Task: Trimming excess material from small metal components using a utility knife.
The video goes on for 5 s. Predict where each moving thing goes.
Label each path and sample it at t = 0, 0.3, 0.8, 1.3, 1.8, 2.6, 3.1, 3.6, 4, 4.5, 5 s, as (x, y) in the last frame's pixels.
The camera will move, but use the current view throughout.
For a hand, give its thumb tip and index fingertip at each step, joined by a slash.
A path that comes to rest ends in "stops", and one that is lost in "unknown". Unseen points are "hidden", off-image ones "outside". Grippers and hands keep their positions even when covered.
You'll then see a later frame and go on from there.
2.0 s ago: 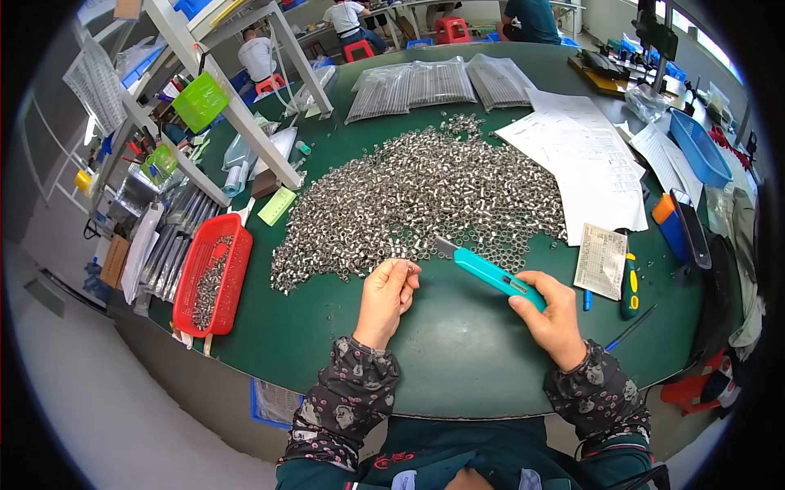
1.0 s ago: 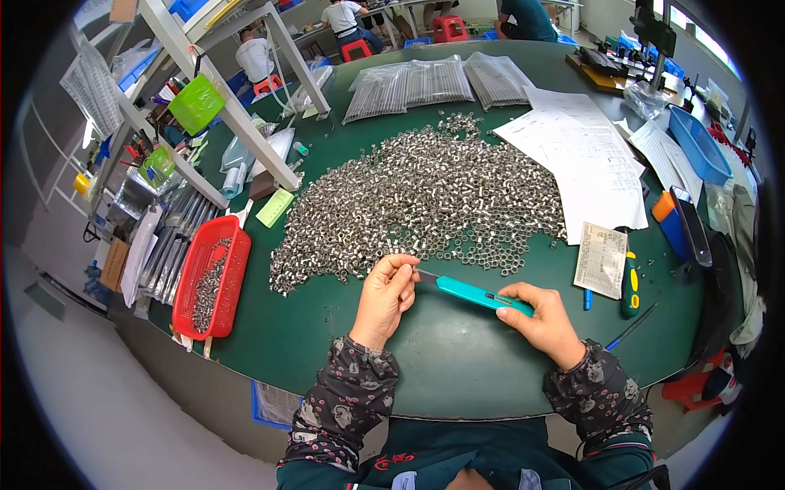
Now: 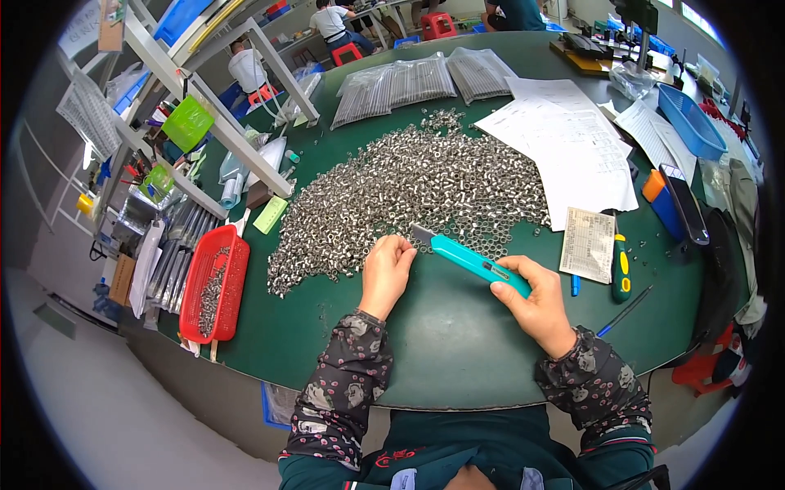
teal utility knife: (472, 262) (466, 273) (460, 286) (464, 278) (458, 288) (457, 289) (456, 287) (470, 282) (464, 282) stops
small metal ring: (413, 245) (398, 254) (401, 263) (393, 258) (398, 266) (401, 271) (401, 269) (388, 257) (393, 256) (397, 261) (399, 260)
left hand: (410, 250)/(404, 250) (392, 259)/(396, 258) (391, 259)/(401, 260) (385, 257)/(398, 262) (388, 258)/(398, 264) (393, 259)/(400, 273) (394, 260)/(401, 273) (380, 256)/(397, 262) (383, 258)/(394, 257) (391, 261)/(401, 267) (390, 262)/(399, 255)
right hand: (493, 288)/(500, 269) (487, 295)/(494, 279) (483, 304)/(486, 290) (487, 296)/(494, 276) (481, 307)/(485, 290) (483, 306)/(489, 286) (485, 305)/(491, 283) (495, 301)/(499, 280) (487, 303)/(493, 283) stops

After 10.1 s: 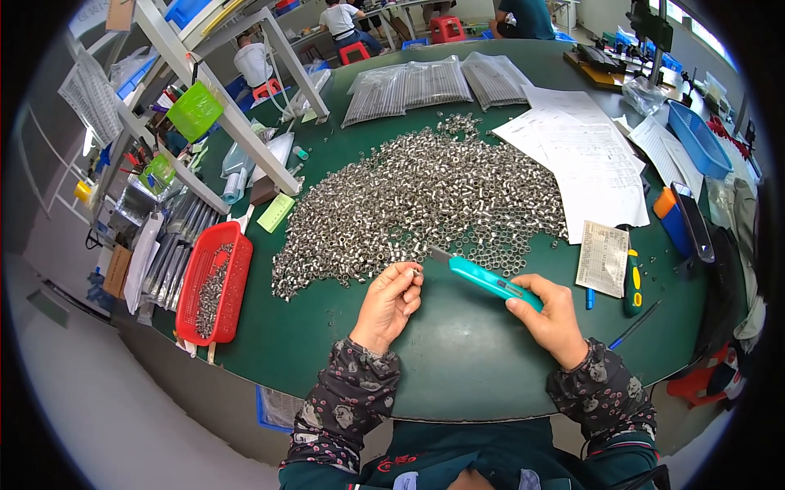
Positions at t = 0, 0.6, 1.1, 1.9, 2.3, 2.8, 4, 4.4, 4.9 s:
teal utility knife: (487, 279) (479, 294) (477, 297) (502, 262) (499, 264) (483, 283) (475, 297) stops
small metal ring: (413, 268) (415, 267) (415, 275) (434, 255) hidden hidden hidden hidden hidden
small metal ring: hidden hidden hidden hidden (437, 254) (409, 266) (414, 277) (415, 278) (419, 291)
left hand: (409, 272)/(418, 267) (408, 269)/(412, 264) (407, 270)/(416, 272) (430, 258)/(431, 262) (436, 262)/(430, 255) (402, 268)/(404, 264) (405, 269)/(415, 277) (409, 272)/(414, 282) (416, 283)/(418, 292)
right hand: (508, 304)/(513, 289) (500, 315)/(504, 298) (500, 314)/(505, 296) (520, 293)/(528, 274) (517, 294)/(525, 274) (505, 308)/(512, 290) (500, 314)/(507, 296) (503, 314)/(510, 295) (512, 314)/(518, 290)

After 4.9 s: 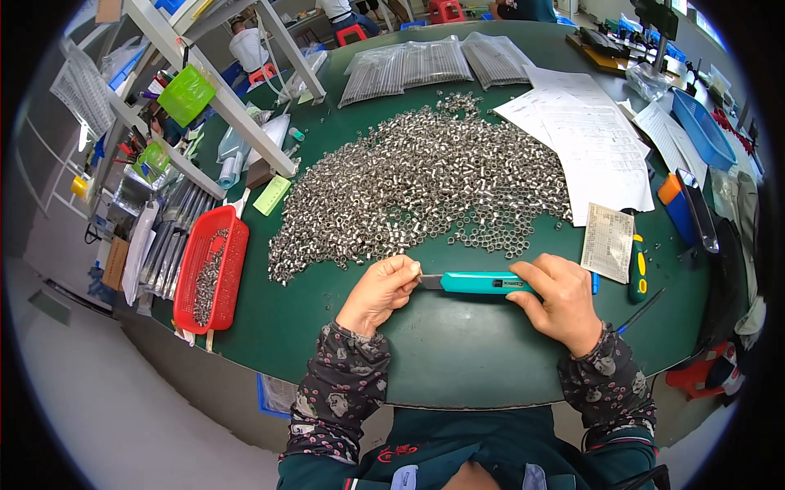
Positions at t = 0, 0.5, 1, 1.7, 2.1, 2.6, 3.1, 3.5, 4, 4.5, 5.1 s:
teal utility knife: (480, 283) (484, 282) (483, 275) (478, 280) (475, 281) (478, 276) (484, 265) (492, 269) (479, 274) (474, 284) (486, 265)
small metal ring: (418, 273) (428, 282) (413, 254) (411, 253) (414, 260) (416, 261) (413, 257) (404, 248) (405, 249) (411, 256) (407, 251)
left hand: (415, 265)/(418, 274) (423, 274)/(423, 283) (402, 254)/(410, 251) (403, 254)/(407, 249) (405, 256)/(410, 252) (408, 259)/(416, 257) (405, 256)/(414, 256) (396, 248)/(408, 251) stops
right hand: (515, 297)/(521, 272) (528, 289)/(528, 271) (515, 294)/(521, 269) (503, 298)/(505, 288) (503, 300)/(506, 287) (508, 293)/(515, 273) (515, 287)/(525, 264) (519, 289)/(525, 268) (506, 295)/(512, 278) (500, 302)/(506, 291) (509, 290)/(519, 273)

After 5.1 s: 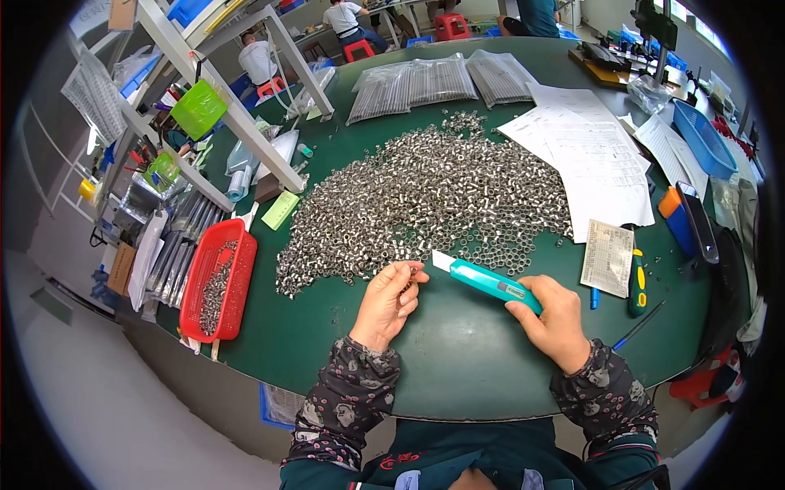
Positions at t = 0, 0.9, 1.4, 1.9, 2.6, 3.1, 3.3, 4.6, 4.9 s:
teal utility knife: (488, 282) (480, 297) (479, 297) (477, 295) stops
right hand: (510, 306)/(520, 289) (504, 317)/(508, 308) (502, 316)/(508, 309) (504, 312)/(514, 306) (505, 311)/(517, 303) (500, 317)/(511, 308) (499, 318)/(508, 310) stops

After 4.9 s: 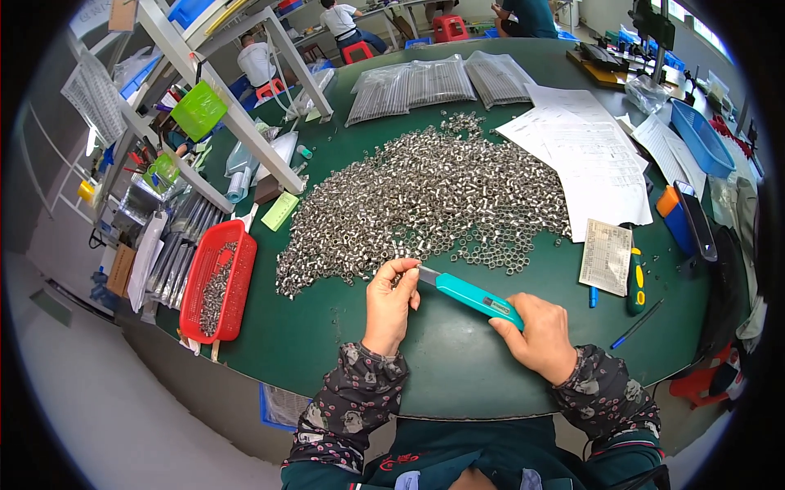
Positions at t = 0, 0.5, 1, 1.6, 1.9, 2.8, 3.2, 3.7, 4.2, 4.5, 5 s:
teal utility knife: (472, 295) (476, 289) (476, 293) (476, 297) (475, 298) (476, 295) (486, 282) (480, 296) (483, 287) (506, 258) (501, 261)
left hand: (415, 271)/(417, 265) (406, 265)/(412, 261) (406, 267)/(410, 261) (408, 270)/(410, 263) (411, 271)/(413, 264) (411, 270)/(415, 266) (397, 264)/(410, 270) (399, 265)/(405, 270) (405, 267)/(413, 275) (420, 261)/(427, 269) (449, 260)/(440, 255)
right hand: (497, 323)/(510, 312) (500, 315)/(507, 308) (498, 316)/(505, 311) (497, 317)/(505, 315) (499, 319)/(504, 315) (501, 321)/(512, 308) (510, 308)/(523, 292) (504, 317)/(512, 303) (506, 313)/(515, 298) (523, 291)/(531, 281) (518, 294)/(528, 280)

